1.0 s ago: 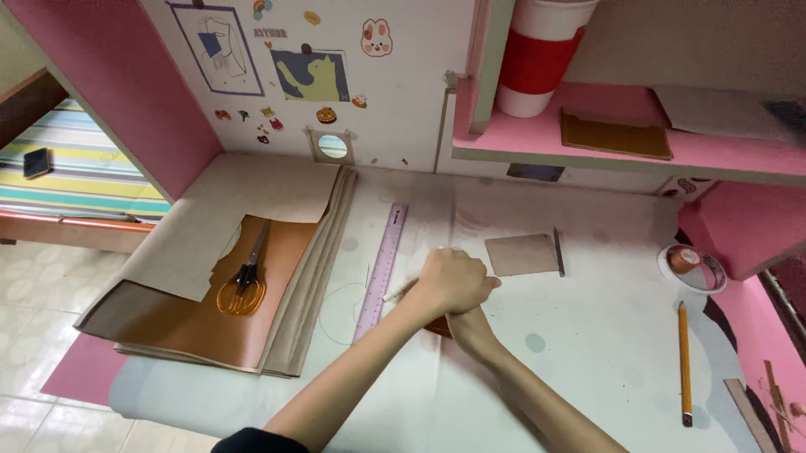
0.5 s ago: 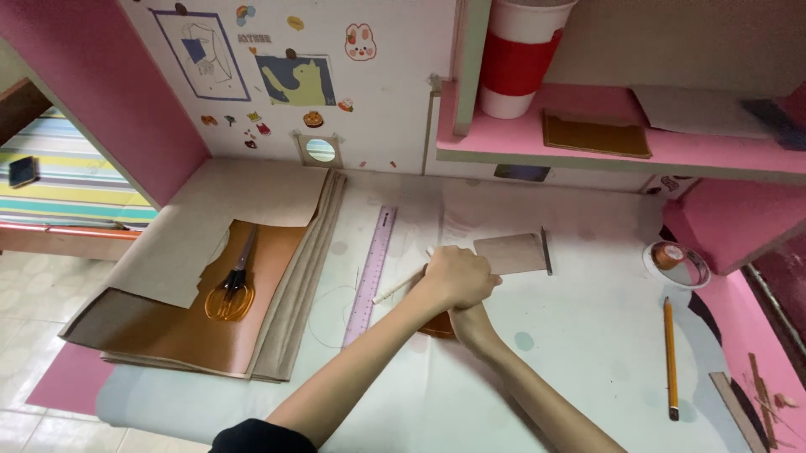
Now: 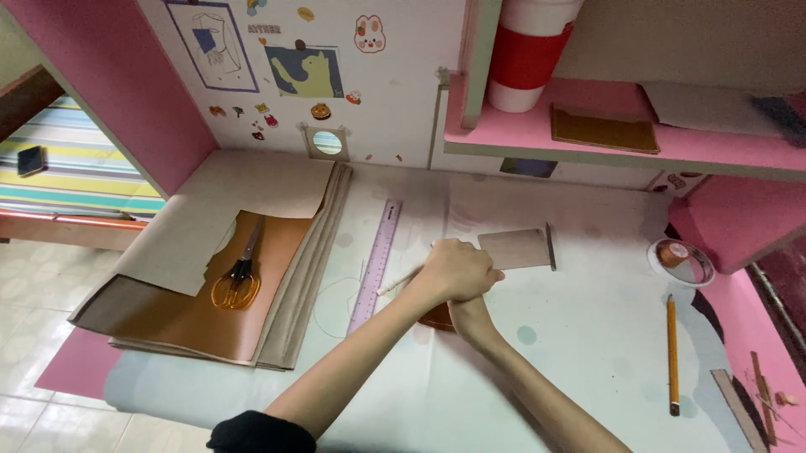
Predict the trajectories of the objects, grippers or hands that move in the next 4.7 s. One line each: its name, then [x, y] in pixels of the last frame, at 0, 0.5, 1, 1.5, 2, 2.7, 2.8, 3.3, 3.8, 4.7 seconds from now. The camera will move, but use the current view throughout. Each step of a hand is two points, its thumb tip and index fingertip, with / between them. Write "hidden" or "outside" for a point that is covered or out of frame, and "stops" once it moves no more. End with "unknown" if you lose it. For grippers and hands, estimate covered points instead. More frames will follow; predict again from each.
brown leather card holder piece: [438, 317] [438, 317] [438, 317] [438, 317] [438, 317] [438, 317] [438, 317] [464, 304] [485, 291] [463, 283]
slim metal punch tool: hidden hidden hidden hidden hidden [448, 280] [451, 277] [472, 265] [529, 265] [617, 265]
left hand: [496, 275]/[479, 277] [480, 280]/[464, 287] [503, 293]/[483, 293] [507, 292]/[489, 291] [488, 281]/[472, 290] [438, 243]/[431, 232] [433, 266]/[430, 264] [443, 298]/[454, 286] [452, 307]/[468, 289] [440, 293]/[450, 268]
right hand: [441, 297]/[434, 300] [437, 304]/[429, 313] [438, 304]/[431, 308] [435, 294]/[428, 294] [427, 280]/[420, 277] [453, 261]/[436, 272] [453, 260]/[438, 268] [480, 246]/[460, 254] [539, 230]/[520, 232] [511, 228]/[497, 226]

